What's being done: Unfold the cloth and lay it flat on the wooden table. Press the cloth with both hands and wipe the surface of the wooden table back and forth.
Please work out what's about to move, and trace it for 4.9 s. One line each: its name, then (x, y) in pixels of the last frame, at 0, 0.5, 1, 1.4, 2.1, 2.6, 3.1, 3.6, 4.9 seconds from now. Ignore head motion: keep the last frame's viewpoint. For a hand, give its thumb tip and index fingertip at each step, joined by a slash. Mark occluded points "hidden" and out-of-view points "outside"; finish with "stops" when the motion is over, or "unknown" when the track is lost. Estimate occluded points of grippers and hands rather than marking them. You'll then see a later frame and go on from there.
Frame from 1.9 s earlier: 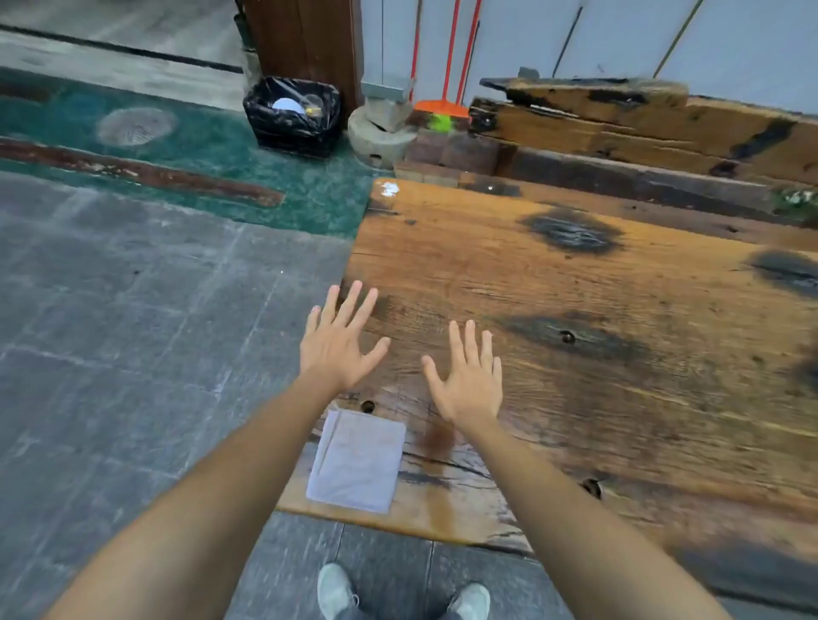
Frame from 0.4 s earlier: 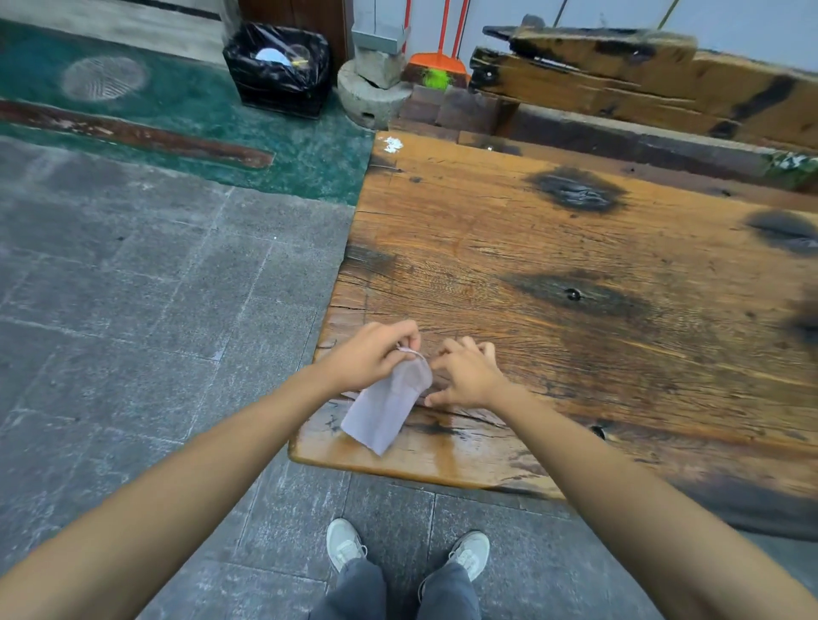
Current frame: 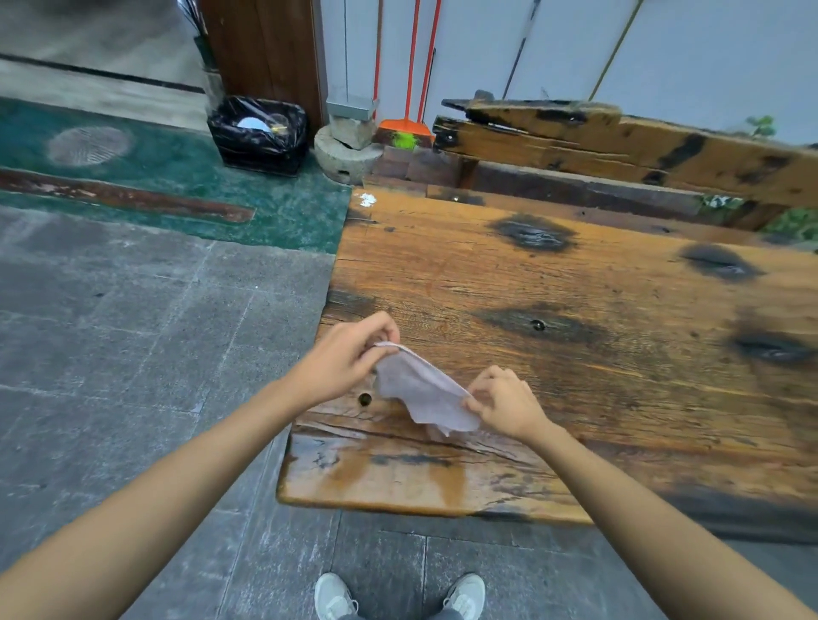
pale lavender cloth: (424, 390) (412, 432) (389, 435) (382, 417) (382, 415) (388, 392) (404, 299) (417, 230) (438, 329)
left hand: (395, 345)/(393, 345) (334, 378)/(332, 378) (332, 358)/(328, 359) (332, 342)/(333, 342) (369, 423)/(365, 397) (384, 388)/(377, 359) (402, 286)/(395, 267) (413, 219)/(405, 200) (436, 324)/(425, 301)
right hand: (465, 399)/(466, 401) (505, 421)/(500, 423) (471, 380)/(465, 380) (449, 359)/(448, 355) (392, 420)/(411, 397) (390, 390)/(410, 366) (409, 285)/(426, 267) (420, 218)/(431, 204) (443, 325)/(453, 307)

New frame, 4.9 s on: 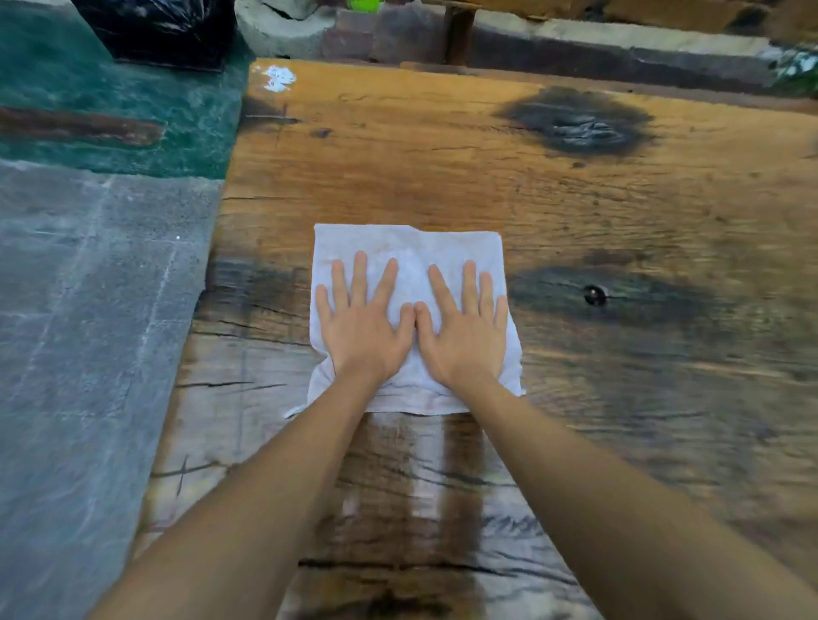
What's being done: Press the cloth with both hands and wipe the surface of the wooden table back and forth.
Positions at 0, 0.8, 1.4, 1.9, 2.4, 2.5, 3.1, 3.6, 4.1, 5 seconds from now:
pale lavender cloth: (412, 320) (463, 576) (475, 371) (478, 191) (470, 132) (473, 140) (505, 234) (592, 455) (673, 575) (615, 279)
left hand: (410, 304)/(388, 261) (456, 579)/(427, 510) (464, 325)/(452, 283) (469, 149)/(454, 119) (469, 87)/(457, 65) (470, 95)/(460, 71) (500, 223)/(488, 190) (589, 445)/(558, 394) (672, 565)/(618, 507) (617, 231)/(588, 200)
right hand: (422, 306)/(440, 268) (468, 566)/(499, 509) (487, 329)/(519, 295) (490, 150)/(508, 125) (487, 90)/(498, 69) (485, 98)/(497, 74) (514, 228)/(517, 194) (603, 450)/(615, 397) (694, 562)/(707, 512) (617, 236)/(652, 208)

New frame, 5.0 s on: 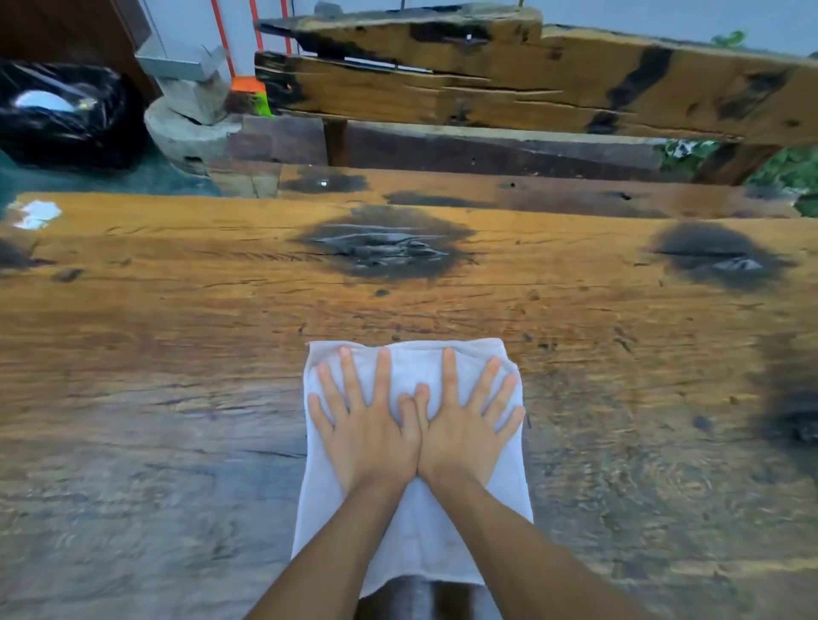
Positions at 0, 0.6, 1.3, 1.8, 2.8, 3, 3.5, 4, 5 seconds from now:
pale lavender cloth: (413, 454) (411, 272) (413, 262) (458, 376) outside outside outside (557, 379) (538, 268)
left hand: (405, 395)/(378, 352) (407, 226)/(384, 201) (411, 228)/(389, 202) (460, 365)/(434, 328) outside outside (582, 565)/(557, 502) (546, 337)/(523, 303) (536, 243)/(520, 217)
right hand: (421, 392)/(459, 355) (422, 227)/(442, 206) (423, 224)/(438, 201) (467, 360)/(479, 322) outside outside (603, 552)/(645, 501) (560, 333)/(588, 302) (557, 242)/(556, 220)

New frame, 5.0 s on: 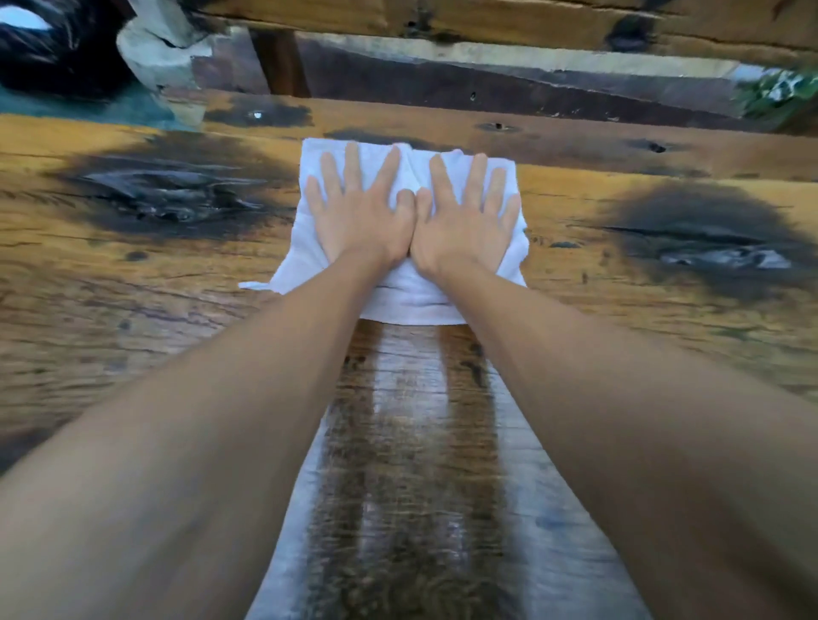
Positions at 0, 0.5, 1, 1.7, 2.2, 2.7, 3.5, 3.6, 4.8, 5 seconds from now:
pale lavender cloth: (409, 230) (446, 457) outside outside outside (529, 377) (513, 239) (517, 246) outside outside
left hand: (400, 192)/(390, 152) (435, 443)/(418, 377) outside outside outside/(499, 601) (512, 318)/(496, 264) (519, 182)/(491, 145) (519, 204)/(496, 165) outside outside
right hand: (428, 192)/(443, 159) (467, 445)/(493, 385) outside outside outside/(625, 609) (550, 316)/(583, 268) (544, 186)/(563, 154) (547, 207)/(562, 171) outside outside

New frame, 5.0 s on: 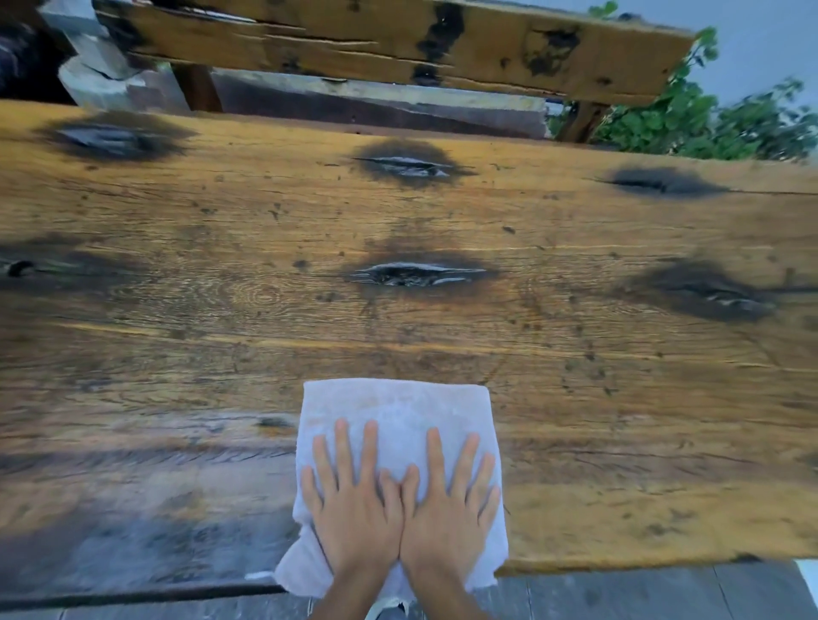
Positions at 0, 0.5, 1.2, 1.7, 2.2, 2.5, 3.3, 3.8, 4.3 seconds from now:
pale lavender cloth: (397, 483) (407, 398) (413, 237) (412, 181) (414, 175) (423, 193) (494, 397) (530, 498) (533, 420)
left hand: (383, 479)/(366, 434) (400, 358)/(373, 326) (409, 200)/(381, 181) (410, 141)/(385, 126) (406, 150)/(389, 127) (418, 180)/(396, 158) (491, 391)/(457, 354) (523, 510)/(477, 472) (518, 398)/(486, 361)
right hand: (412, 474)/(434, 438) (422, 357)/(444, 332) (421, 203)/(441, 184) (420, 142)/(434, 126) (420, 146)/(432, 130) (433, 176)/(445, 159) (507, 385)/(522, 351) (556, 491)/(581, 456) (546, 392)/(573, 367)

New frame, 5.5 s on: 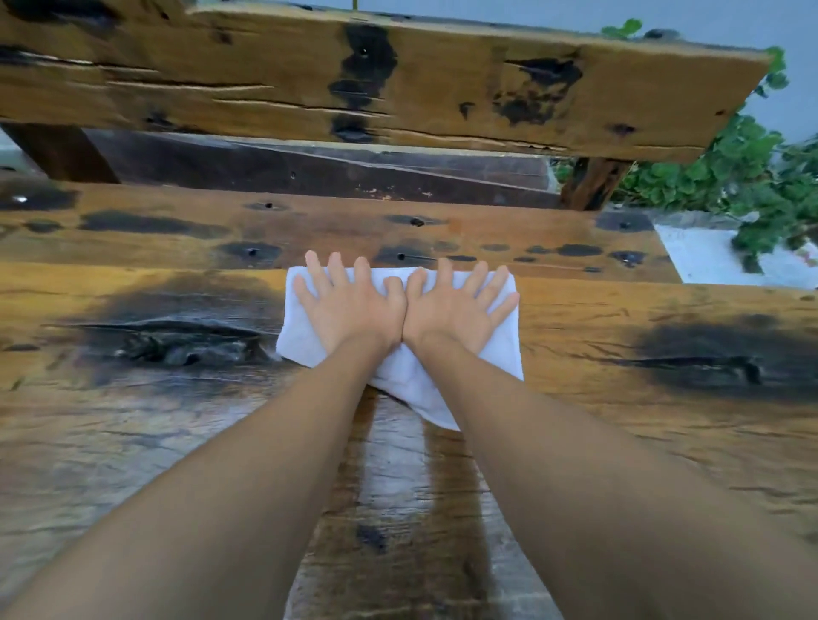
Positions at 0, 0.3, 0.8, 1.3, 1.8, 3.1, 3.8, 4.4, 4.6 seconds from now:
pale lavender cloth: (403, 335) (404, 338) (431, 497) outside hidden (567, 514) (518, 373) outside outside
left hand: (387, 280)/(358, 264) (390, 292)/(362, 256) (409, 491)/(376, 423) outside unknown
right hand: (421, 275)/(445, 259) (417, 286)/(446, 257) (448, 477)/(478, 416) outside unknown

